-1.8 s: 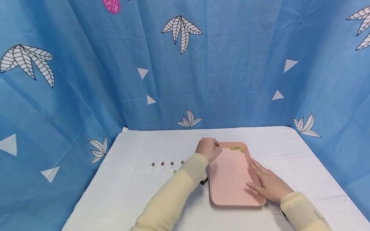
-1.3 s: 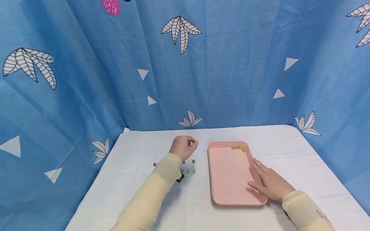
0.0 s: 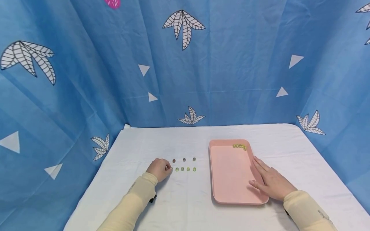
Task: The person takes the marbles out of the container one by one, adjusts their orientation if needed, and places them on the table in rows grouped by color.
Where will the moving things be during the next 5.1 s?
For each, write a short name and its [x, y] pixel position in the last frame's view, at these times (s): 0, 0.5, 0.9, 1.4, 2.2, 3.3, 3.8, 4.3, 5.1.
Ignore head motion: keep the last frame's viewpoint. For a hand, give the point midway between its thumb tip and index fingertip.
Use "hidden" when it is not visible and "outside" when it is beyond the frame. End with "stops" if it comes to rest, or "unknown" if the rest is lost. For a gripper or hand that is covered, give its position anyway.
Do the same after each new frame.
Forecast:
pink tray: [236, 171] [236, 171] [236, 171] [236, 171] [236, 172] [230, 182] stops
left hand: [168, 170] [168, 170] [169, 166] [193, 167] [212, 175] [205, 185] stops
right hand: [250, 172] [250, 172] [250, 172] [250, 169] [250, 162] [243, 171] stops

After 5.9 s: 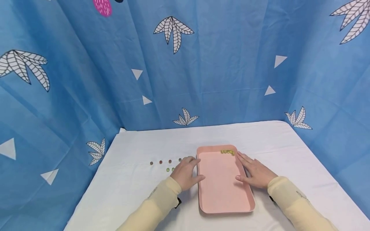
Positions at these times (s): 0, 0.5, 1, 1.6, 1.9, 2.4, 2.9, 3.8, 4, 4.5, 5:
green glass marble: hidden hidden hidden hidden hidden hidden hidden [217, 143] [205, 143] [180, 147] [168, 158]
left hand: [200, 168] [213, 155] [223, 150] [232, 155] [232, 155] [233, 157] [233, 159] [216, 146] [205, 145] [179, 149] [165, 161]

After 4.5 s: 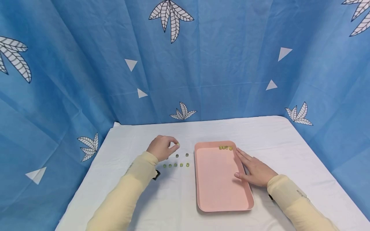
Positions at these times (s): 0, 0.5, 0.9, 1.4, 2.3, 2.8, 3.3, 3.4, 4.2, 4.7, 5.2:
green glass marble: [178, 144] [165, 156] [160, 163] [158, 166] stops
left hand: [176, 146] [162, 158] [157, 166] [156, 168] [159, 156] [175, 150] [194, 148] [197, 148] [221, 146] [228, 149] [231, 151]

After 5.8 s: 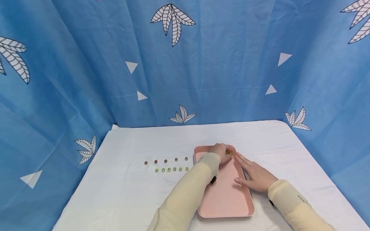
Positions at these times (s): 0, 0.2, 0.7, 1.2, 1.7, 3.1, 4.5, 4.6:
yellow-green glass marble: hidden hidden hidden hidden [226, 149] [175, 148] [151, 171] [151, 171]
left hand: [232, 156] [232, 157] [232, 157] [229, 154] [225, 151] [173, 149] [149, 172] [149, 172]

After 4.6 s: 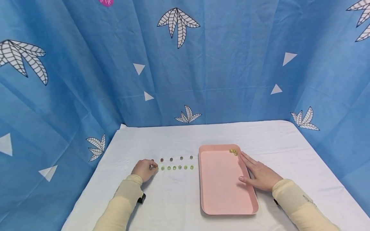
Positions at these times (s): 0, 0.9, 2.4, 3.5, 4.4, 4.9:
left hand: [155, 169] [156, 167] [213, 150] [235, 154] [236, 157] [227, 155]

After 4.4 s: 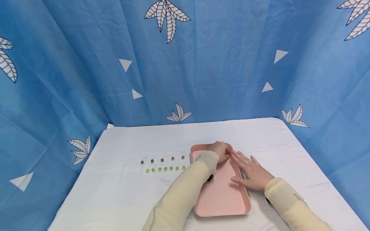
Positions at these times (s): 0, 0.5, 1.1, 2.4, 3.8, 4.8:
green glass marble: hidden [221, 152] [190, 153] [141, 169] [142, 171] hidden
left hand: [229, 157] [219, 155] [189, 154] [138, 170] [140, 172] [158, 161]

